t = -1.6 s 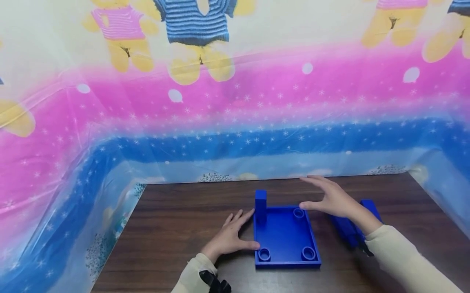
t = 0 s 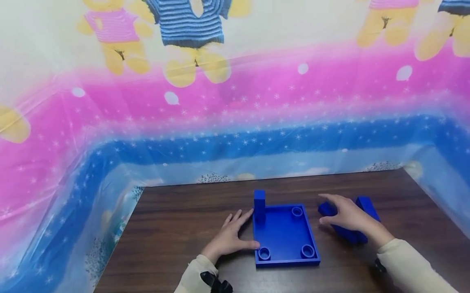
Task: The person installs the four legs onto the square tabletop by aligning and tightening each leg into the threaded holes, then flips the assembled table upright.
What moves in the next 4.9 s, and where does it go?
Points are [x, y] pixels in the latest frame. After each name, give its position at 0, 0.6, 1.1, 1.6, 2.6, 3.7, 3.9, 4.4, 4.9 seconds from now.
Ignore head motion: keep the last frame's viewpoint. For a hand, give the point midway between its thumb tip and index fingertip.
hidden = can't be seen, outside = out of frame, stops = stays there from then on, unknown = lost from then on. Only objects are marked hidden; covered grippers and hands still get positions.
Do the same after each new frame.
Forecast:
blue square table leg: [336, 222] [336, 228] [336, 220] [324, 215] [281, 221] [266, 238] stops
right hand: [310, 205] [312, 212] [316, 201] [310, 194] [269, 209] [258, 231] [257, 232] [258, 229] [260, 221]

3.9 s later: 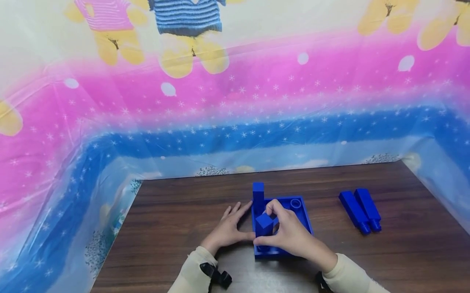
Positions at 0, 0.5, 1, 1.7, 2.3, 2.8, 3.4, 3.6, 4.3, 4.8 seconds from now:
right hand: [256, 224] [256, 221] [259, 213] [259, 216] [257, 219] [256, 218] [261, 217] stops

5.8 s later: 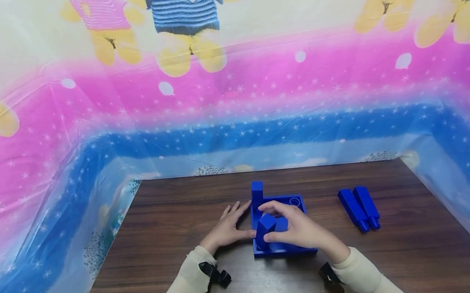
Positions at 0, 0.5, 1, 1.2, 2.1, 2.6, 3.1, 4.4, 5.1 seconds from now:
right hand: [255, 218] [255, 218] [265, 211] [271, 209] [261, 215] [261, 215] [260, 217] [254, 218] [255, 217]

